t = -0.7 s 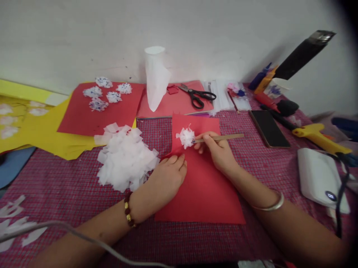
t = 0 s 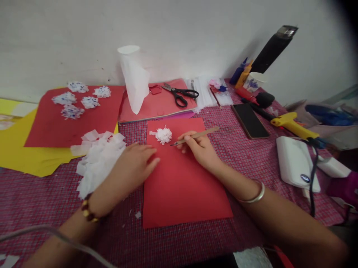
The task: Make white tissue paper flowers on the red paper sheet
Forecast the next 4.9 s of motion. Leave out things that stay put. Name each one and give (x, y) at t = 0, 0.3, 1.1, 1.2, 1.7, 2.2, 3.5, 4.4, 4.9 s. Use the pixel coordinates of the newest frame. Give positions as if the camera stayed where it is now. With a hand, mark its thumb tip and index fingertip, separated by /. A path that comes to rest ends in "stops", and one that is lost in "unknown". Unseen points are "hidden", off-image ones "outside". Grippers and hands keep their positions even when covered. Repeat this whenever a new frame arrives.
wooden stick tool with purple tip: (196, 136) (194, 135) (194, 134) (194, 134) (187, 150) (186, 150) (182, 161) (179, 157) (197, 137)
small white tissue square: hidden hidden (143, 159) (142, 157) (148, 152) (151, 152) (164, 150) (164, 143) hidden
left hand: (155, 157)/(155, 152) (123, 150)/(119, 158) (140, 158)/(139, 155) (139, 160)/(144, 157) (145, 145)/(145, 153) (141, 138)/(144, 153) (163, 154)/(162, 147) (170, 176)/(175, 174) (171, 176)/(176, 172)
right hand: (184, 135)/(179, 141) (182, 135)/(178, 142) (182, 135)/(178, 142) (182, 135)/(178, 142) (174, 151)/(164, 149) (175, 151)/(165, 150) (175, 158)/(165, 155) (175, 153)/(166, 147) (187, 135)/(181, 139)

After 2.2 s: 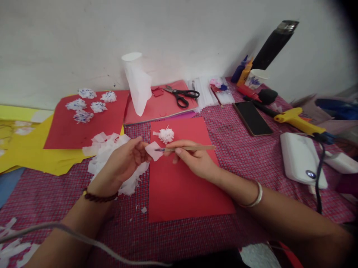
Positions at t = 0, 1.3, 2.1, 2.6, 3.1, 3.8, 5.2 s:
wooden stick tool with purple tip: (186, 148) (184, 159) (181, 156) (197, 136) (195, 136) (190, 146) (188, 144)
small white tissue square: (154, 151) (166, 150) (166, 143) hidden hidden hidden hidden
small white tissue square: hidden (145, 137) (145, 137) (145, 137) (150, 139) (158, 143) (168, 153)
left hand: (144, 138)/(148, 152) (165, 153)/(165, 147) (173, 174)/(178, 172) (174, 174)/(179, 170) unknown
right hand: (176, 149)/(167, 148) (177, 156)/(168, 154) (177, 153)/(168, 147) (187, 134)/(182, 138) (185, 135)/(180, 139) (180, 145)/(172, 144) (182, 140)/(176, 149)

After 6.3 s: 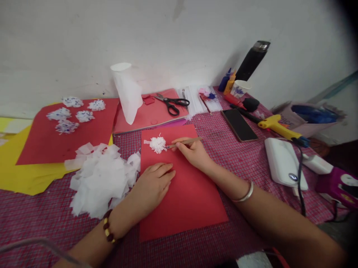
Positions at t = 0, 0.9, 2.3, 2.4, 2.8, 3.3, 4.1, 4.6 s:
wooden stick tool with purple tip: (181, 144) (189, 138) (179, 155) (177, 155) (176, 155) (178, 153) (182, 153) (181, 151)
small white tissue square: hidden hidden (144, 155) (145, 156) (146, 158) (149, 165) (165, 170) (165, 151)
left hand: (169, 179)/(176, 174) (166, 179)/(174, 174) (149, 159)/(141, 158) (151, 160)/(145, 158) (153, 160)/(147, 160) (149, 164)/(148, 165) (162, 173)/(168, 167) (166, 180)/(171, 178)
right hand: (177, 143)/(172, 144) (183, 136)/(179, 141) (170, 155)/(162, 155) (170, 155)/(162, 155) (169, 156)/(162, 156) (173, 152)/(170, 154) (174, 158)/(171, 159) (174, 153)/(167, 153)

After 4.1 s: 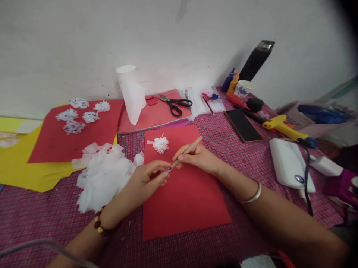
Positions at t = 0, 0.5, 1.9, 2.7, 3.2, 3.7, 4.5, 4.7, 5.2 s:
wooden stick tool with purple tip: (185, 153) (184, 152) (181, 162) (183, 154) (183, 154) (184, 153) (181, 159) (183, 158) (183, 156)
small white tissue square: (168, 170) (168, 151) (166, 152) hidden hidden hidden hidden hidden hidden
small white tissue square: hidden hidden hidden (138, 158) (138, 158) (143, 159) (152, 162) stops
left hand: (165, 173)/(171, 167) (168, 179)/(174, 178) (165, 172)/(165, 164) (130, 159)/(141, 152) (134, 157)/(132, 160) unknown
right hand: (177, 158)/(174, 159) (177, 153)/(170, 153) (174, 161)/(164, 157) (176, 153)/(172, 160) (176, 154)/(171, 159) (177, 152)/(171, 156) (174, 161)/(164, 160) (175, 158)/(166, 157) (176, 157)/(168, 155)

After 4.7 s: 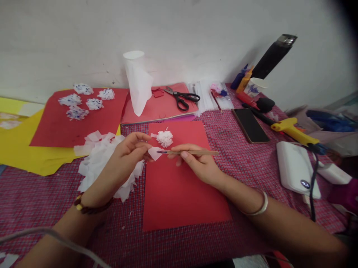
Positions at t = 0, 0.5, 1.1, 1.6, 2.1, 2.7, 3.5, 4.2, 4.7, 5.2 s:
wooden stick tool with purple tip: (189, 153) (189, 151) (190, 151) (181, 160) (177, 164) (176, 165) (174, 163) (206, 147) (210, 149) (209, 145)
small white tissue square: (155, 153) (157, 153) (161, 151) (163, 151) (165, 148) hidden hidden hidden hidden hidden
left hand: (152, 148)/(150, 142) (158, 147)/(154, 148) (169, 174)/(175, 171) (163, 154)/(160, 150) (172, 172)/(168, 180) (173, 174)/(170, 176) (174, 173)/(170, 175) (105, 226)/(101, 226) (112, 210)/(112, 209) unknown
right hand: (181, 152)/(171, 151) (183, 152)/(173, 149) (183, 146)/(180, 155) (175, 161)/(164, 160) (174, 161)/(163, 155) (171, 159)/(163, 152) (170, 160)/(163, 152) (198, 147)/(192, 148) (200, 148)/(196, 148) (201, 145)/(197, 147)

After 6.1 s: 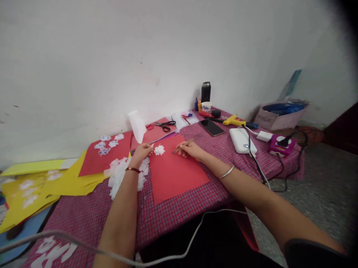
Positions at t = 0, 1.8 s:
wooden stick tool with purple tip: (183, 146) (190, 137)
right hand: (178, 146)/(177, 148) (190, 139)/(185, 139)

